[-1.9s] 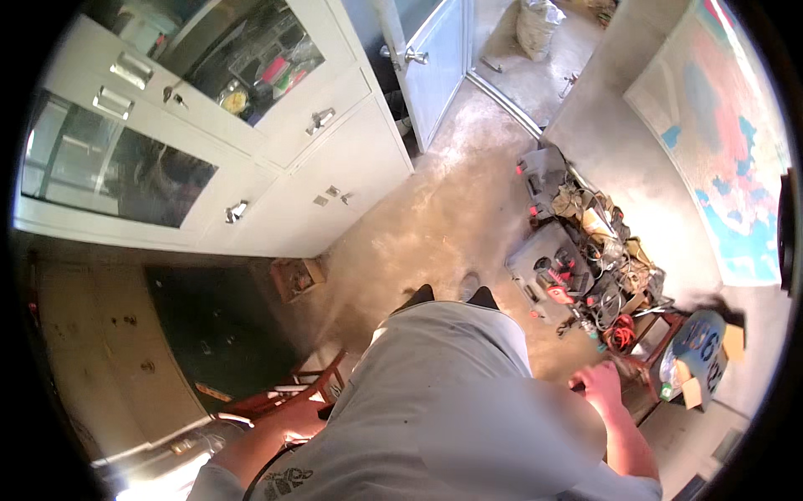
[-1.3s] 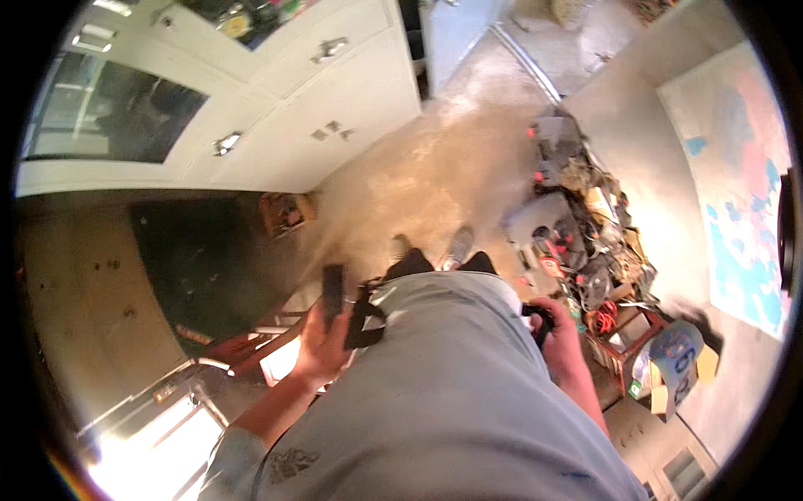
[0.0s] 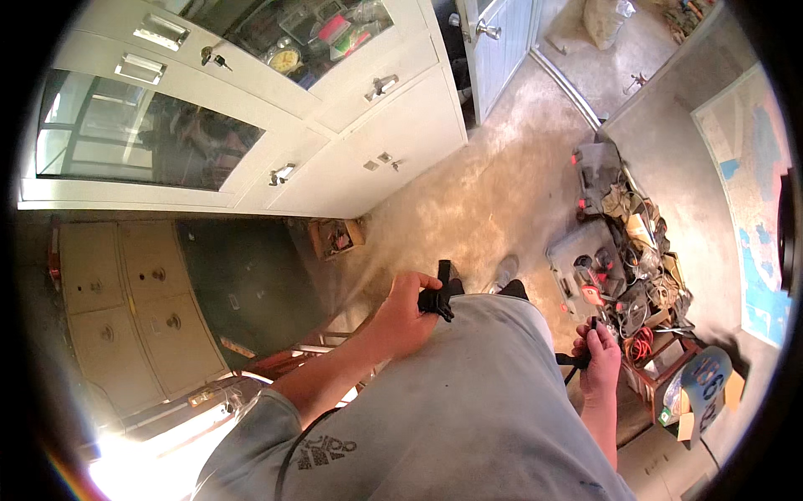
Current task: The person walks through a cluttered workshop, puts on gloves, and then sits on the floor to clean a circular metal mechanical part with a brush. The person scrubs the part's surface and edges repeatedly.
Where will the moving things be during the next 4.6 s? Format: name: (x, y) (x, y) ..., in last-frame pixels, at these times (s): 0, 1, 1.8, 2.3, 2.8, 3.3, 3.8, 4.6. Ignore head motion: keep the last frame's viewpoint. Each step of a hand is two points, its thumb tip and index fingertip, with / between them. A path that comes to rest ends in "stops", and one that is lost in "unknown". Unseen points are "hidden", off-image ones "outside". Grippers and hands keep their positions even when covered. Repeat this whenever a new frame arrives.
metal door with glass panel: (498, 38) (498, 38) (498, 38) (498, 38) (498, 38) (498, 38) outside outside
left hand: (432, 308)/(432, 285) (347, 299)/(335, 273) (445, 330)/(436, 302) (448, 332)/(447, 287) (404, 283)/(412, 276) (508, 94)/(497, 89) (469, 45)/(471, 58) outside
right hand: (590, 331)/(589, 322) (658, 332)/(659, 317) (452, 318)/(442, 291) (446, 309)/(450, 283) (500, 298)/(501, 292) (612, 135)/(609, 132) (617, 50)/(620, 57) (687, 69)/(688, 73)

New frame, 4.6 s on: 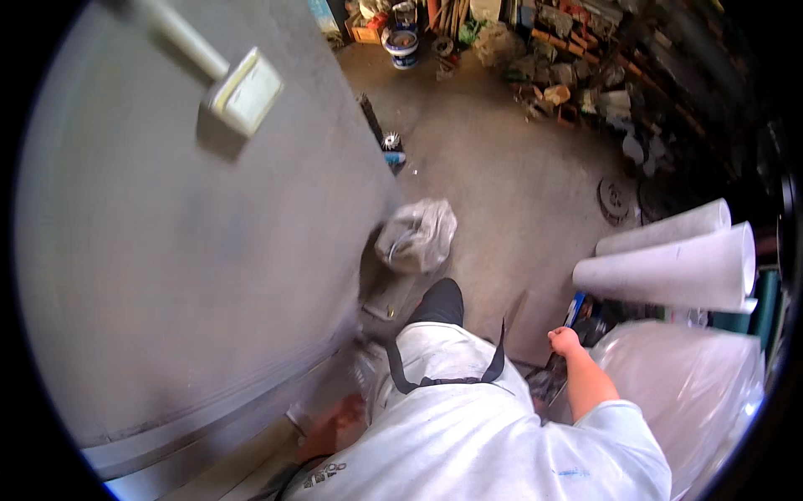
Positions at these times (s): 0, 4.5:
right hand: (546, 331)/(548, 336) (132, 157)/(133, 155)

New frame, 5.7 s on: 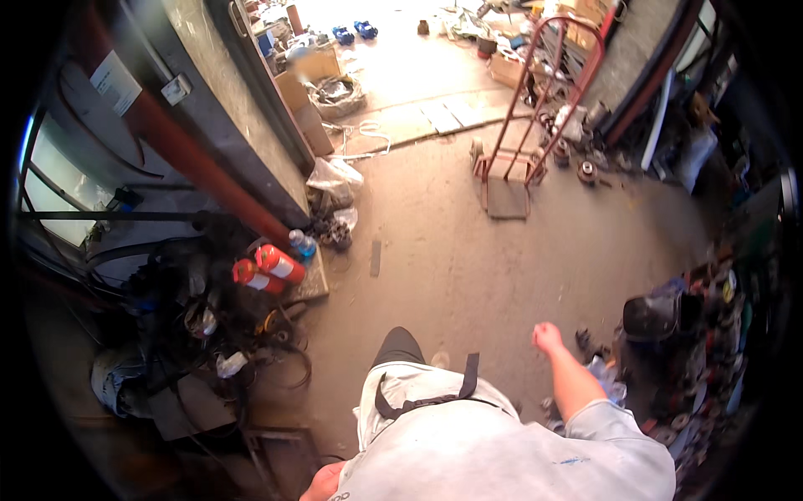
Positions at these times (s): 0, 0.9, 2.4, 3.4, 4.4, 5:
left hand: (345, 470)/(351, 463) (281, 4)/(282, 6) (373, 1)/(372, 5) outside outside outside
right hand: (533, 331)/(532, 338) (473, 110)/(477, 114) outside outside outside outside

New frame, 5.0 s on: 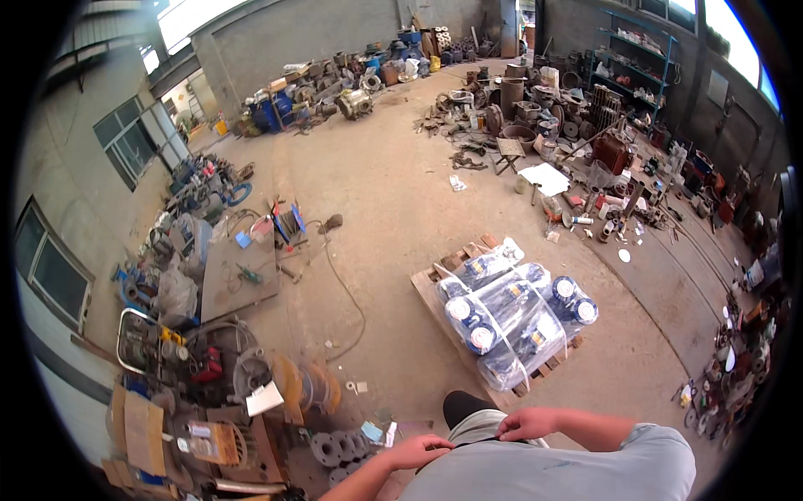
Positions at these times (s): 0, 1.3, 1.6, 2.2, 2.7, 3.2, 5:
left hand: (450, 451)/(456, 446) (342, 138)/(345, 139) (344, 111)/(347, 115) (358, 96)/(357, 99) (375, 77)/(376, 80) (387, 68)/(388, 71) (460, 67)/(461, 69)
right hand: (501, 437)/(498, 437) (352, 127)/(354, 132) (360, 100)/(363, 104) (405, 117)/(405, 119) (406, 88)/(407, 90) (411, 81)/(412, 82) (457, 73)/(458, 75)

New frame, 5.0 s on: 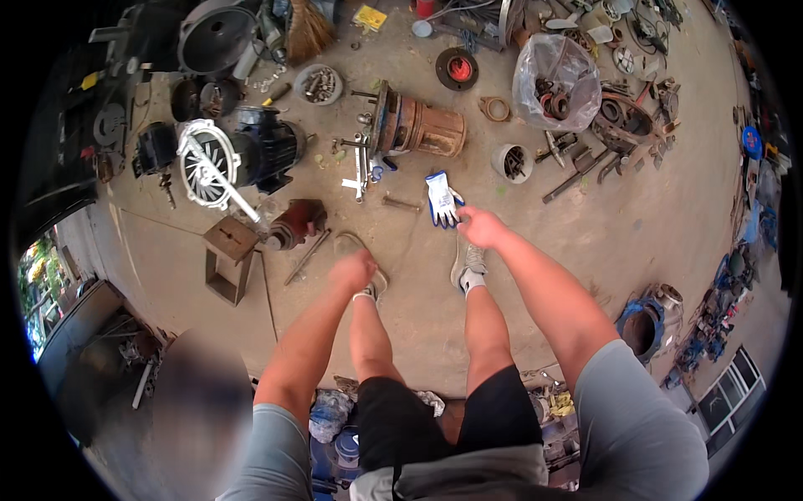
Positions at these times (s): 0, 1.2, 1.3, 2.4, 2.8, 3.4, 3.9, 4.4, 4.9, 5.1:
white and blue work glove: (443, 203) (328, 271) (323, 283) (283, 360) (209, 340) (354, 394) (284, 377) (315, 427) (307, 403) (304, 393)
white and blue work glove: (440, 197) (359, 290) (344, 299) (255, 407) (277, 334) (264, 361) (288, 381) (278, 395) (220, 394) (256, 396)
left hand: (375, 268)/(368, 262) (304, 292)/(296, 293) (287, 296)/(284, 292) (252, 402)/(248, 381) (238, 405)/(238, 389) (297, 433)/(301, 416) (277, 443)/(281, 428) (260, 467)/(265, 452) (240, 470)/(245, 454) (242, 469)/(247, 451)
right hand: (458, 228)/(457, 214) (349, 298)/(351, 297) (327, 308)/(331, 307) (246, 429)/(243, 422) (267, 386)/(276, 399) (239, 383)/(228, 358) (257, 366)/(272, 337) (271, 342)/(266, 302) (174, 366)/(203, 320) (219, 326)/(231, 290)

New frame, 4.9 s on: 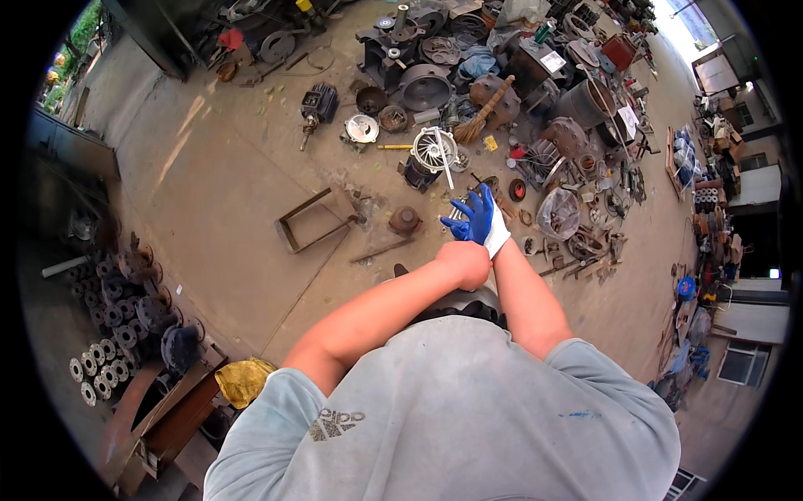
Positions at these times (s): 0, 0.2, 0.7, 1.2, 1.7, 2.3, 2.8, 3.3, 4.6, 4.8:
silver vernier caliper: (444, 157) (444, 157) (444, 157) (445, 156) (554, 64) stops
white and blue work glove: (477, 271) (476, 262) (473, 241) (428, 230) (466, 186) hidden hidden (556, 327) (687, 335) (698, 321)
white and blue work glove: (482, 222) (511, 224) hidden hidden hidden hidden hidden hidden hidden hidden
left hand: (489, 264)/(471, 270) (493, 262)/(476, 267) (470, 223)/(458, 237) (429, 218)/(420, 233) (467, 180)/(457, 187) (513, 156)/(498, 149) (533, 271)/(521, 255) (551, 359)/(554, 355) (689, 333)/(690, 330) (700, 315)/(700, 314)
right hand: (488, 188)/(468, 193) (496, 195)/(485, 193) (457, 170)/(473, 174) (454, 180)/(455, 185) (540, 75)/(535, 77) (479, 143)/(487, 151) (485, 244)/(484, 243) (531, 335)/(528, 335) (690, 334)/(686, 331) (700, 319)/(697, 317)

